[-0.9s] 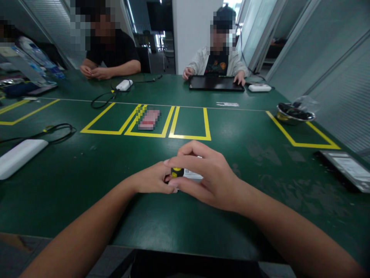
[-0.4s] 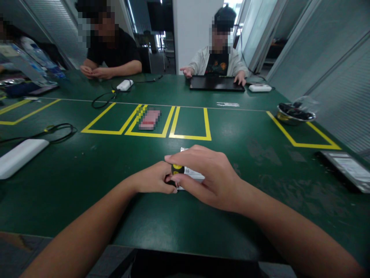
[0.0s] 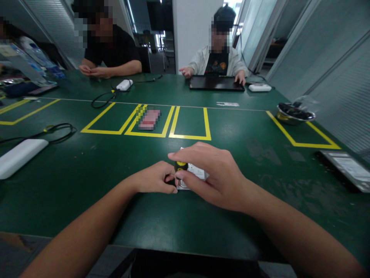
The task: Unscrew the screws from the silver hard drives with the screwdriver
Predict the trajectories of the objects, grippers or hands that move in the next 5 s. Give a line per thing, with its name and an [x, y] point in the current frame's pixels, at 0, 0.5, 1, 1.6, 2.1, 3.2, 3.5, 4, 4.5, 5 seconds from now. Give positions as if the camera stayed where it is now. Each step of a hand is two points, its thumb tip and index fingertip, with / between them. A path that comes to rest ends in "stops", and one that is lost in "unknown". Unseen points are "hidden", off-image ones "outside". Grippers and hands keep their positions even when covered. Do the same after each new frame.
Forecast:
black and yellow screwdriver: [181, 168] [185, 164] [186, 163] [215, 143] [230, 147] [221, 150] [222, 154] [222, 154] [223, 152] [223, 149]
right hand: [182, 174]/[169, 162] [186, 170]/[174, 158] [190, 169]/[176, 155] [210, 144]/[206, 133] [235, 148]/[236, 149] [221, 162]/[221, 160] [221, 161]/[222, 159] [221, 161]/[223, 157] [219, 163]/[218, 158] [219, 165]/[214, 161]

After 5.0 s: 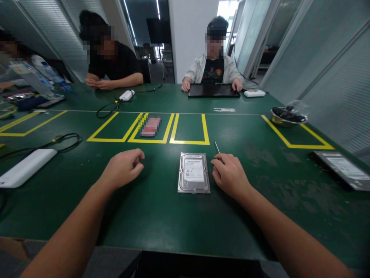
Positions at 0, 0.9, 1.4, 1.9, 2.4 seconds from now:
left hand: [141, 164]/[142, 160] [84, 167]/[82, 165] [87, 165]/[80, 168] [93, 163]/[90, 162] [92, 164]/[88, 163]

